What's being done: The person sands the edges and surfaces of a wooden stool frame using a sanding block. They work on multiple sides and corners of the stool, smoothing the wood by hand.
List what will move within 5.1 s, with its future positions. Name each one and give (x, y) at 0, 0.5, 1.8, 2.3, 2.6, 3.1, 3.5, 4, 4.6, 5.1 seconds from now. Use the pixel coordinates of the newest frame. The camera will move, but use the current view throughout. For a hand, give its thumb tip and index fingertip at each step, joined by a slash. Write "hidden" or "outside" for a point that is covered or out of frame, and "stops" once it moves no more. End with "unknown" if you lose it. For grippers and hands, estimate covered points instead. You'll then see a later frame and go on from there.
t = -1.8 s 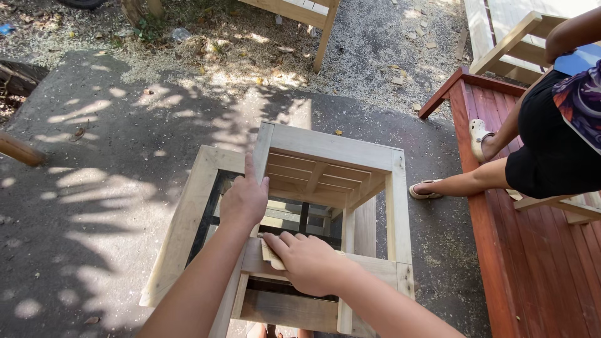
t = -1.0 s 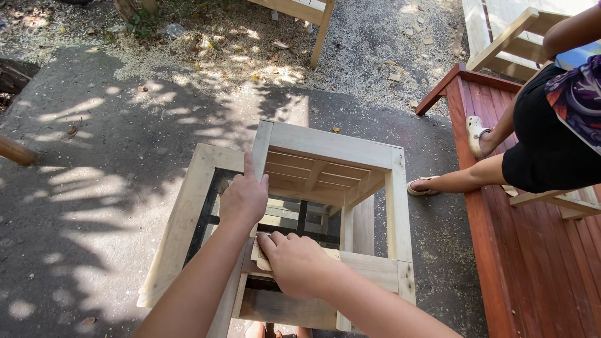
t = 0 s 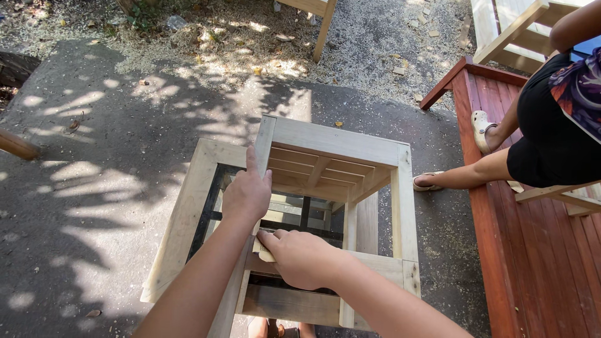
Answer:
folded sandpaper sheet: (266, 250) (259, 234) (264, 244) (257, 242) (254, 247) (257, 236) (265, 239) (281, 245) (280, 242) (293, 245)
left hand: (270, 172)/(245, 147) (267, 172)/(243, 148) (265, 171)/(243, 147) (266, 167)/(243, 143) (264, 168)/(242, 145) (261, 163)/(240, 141) (259, 163)/(238, 140) (259, 164)/(238, 141) (256, 163)/(234, 140) (251, 160)/(229, 139)
right hand: (269, 260)/(256, 229) (268, 243)/(264, 238) (268, 254)/(257, 229) (269, 256)/(257, 229) (274, 259)/(256, 229) (271, 251)/(261, 229) (277, 250)/(267, 230) (285, 254)/(272, 230) (289, 253)/(281, 235) (292, 254)/(282, 230)

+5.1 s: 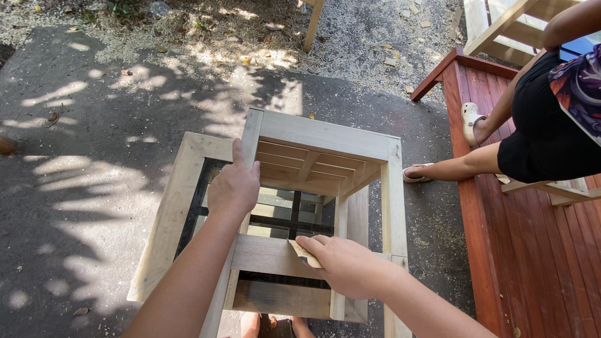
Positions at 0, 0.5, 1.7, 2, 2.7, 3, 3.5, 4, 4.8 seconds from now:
folded sandpaper sheet: (305, 253) (302, 246) (300, 239) (302, 239) (310, 239) (307, 238) (309, 238) (301, 234) (286, 228)
left hand: (256, 164)/(231, 141) (247, 158)/(223, 133) (232, 151)/(208, 127) (234, 152)/(211, 129) (238, 154)/(216, 130) (239, 153)/(217, 131) (240, 155)/(218, 131) (237, 153)/(215, 130) (224, 152)/(202, 126)
right hand: (305, 263)/(292, 237) (316, 259)/(299, 238) (333, 245)/(300, 237) (338, 246)/(305, 234) (349, 246)/(326, 245) (346, 247)/(327, 245) (340, 247)/(320, 239) (332, 243)/(316, 238) (317, 239)/(301, 231)

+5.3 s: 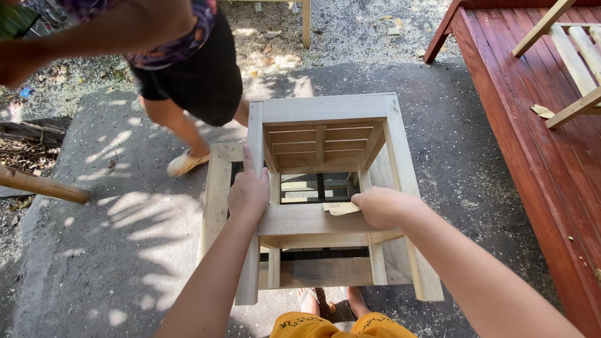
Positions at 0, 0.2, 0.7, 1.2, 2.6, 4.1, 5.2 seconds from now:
folded sandpaper sheet: (342, 208) (340, 204) (339, 208) (341, 208) (345, 204) (326, 210) (293, 214)
left hand: (265, 168)/(241, 145) (266, 168)/(245, 142) (264, 169)/(245, 145) (264, 172)/(246, 148) (268, 172)/(249, 148) (270, 171)/(252, 148) (268, 161)/(255, 147)
right hand: (378, 204)/(356, 203) (382, 209)/(354, 206) (379, 207)/(350, 205) (384, 209)/(354, 206) (386, 206)/(350, 206) (369, 207)/(318, 205) (305, 229)/(287, 199)

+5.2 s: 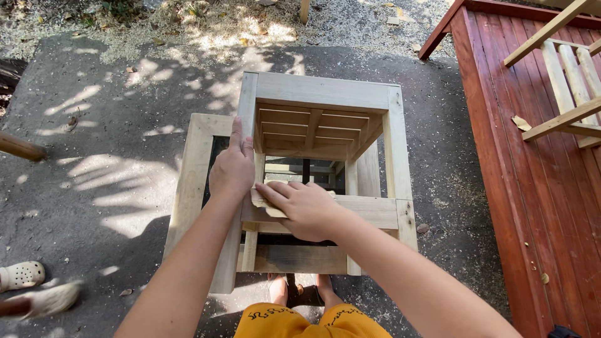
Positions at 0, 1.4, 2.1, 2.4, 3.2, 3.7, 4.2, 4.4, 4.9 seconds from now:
folded sandpaper sheet: (272, 201) (296, 204) (297, 203) (296, 204) (307, 202) (308, 201) (317, 209) (311, 203) (325, 206)
right hand: (284, 219)/(267, 183) (292, 220)/(282, 185) (275, 227)/(262, 187) (273, 226)/(261, 185) (282, 217)/(273, 184) (311, 213)/(295, 187) (327, 219)/(299, 185) (325, 217)/(300, 188) (338, 217)/(308, 185)

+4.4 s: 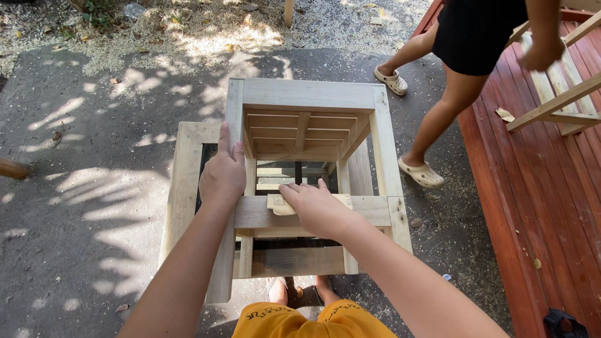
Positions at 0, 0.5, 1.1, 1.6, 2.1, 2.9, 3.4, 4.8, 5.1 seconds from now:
folded sandpaper sheet: (297, 204) (312, 206) (317, 198) (328, 202) (329, 201) (332, 198) (329, 192) (271, 185) (299, 185)
left hand: (239, 142)/(222, 123) (239, 143)/(224, 123) (248, 147)/(234, 122) (290, 216)/(278, 187) (289, 210)/(265, 186) (295, 211)/(278, 184) (243, 158)/(221, 146) (240, 159)/(227, 152) (240, 161)/(226, 154)
right hand: (312, 217)/(286, 189) (324, 216)/(294, 186) (335, 209)/(316, 181) (347, 209)/(324, 182) (347, 210)/(329, 177) (344, 210)/(318, 181) (359, 201)/(331, 190) (281, 196)/(271, 184) (299, 193)/(295, 190)

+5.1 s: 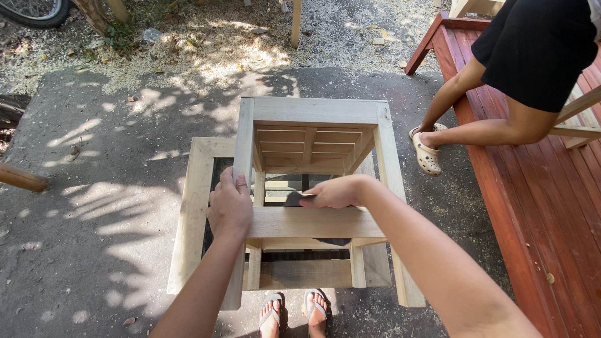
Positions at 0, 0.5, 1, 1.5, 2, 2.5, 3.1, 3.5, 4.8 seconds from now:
folded sandpaper sheet: (300, 199) (309, 202) (329, 206) (278, 210) (280, 212) (278, 209) (278, 210) (290, 210) (302, 200)
right hand: (299, 207)/(296, 204) (312, 211)/(301, 203) (333, 217)/(318, 204) (301, 214)/(290, 215) (304, 216)/(292, 214) (302, 214)/(282, 206) (289, 219)/(263, 204) (302, 217)/(278, 205) (312, 209)/(315, 215)

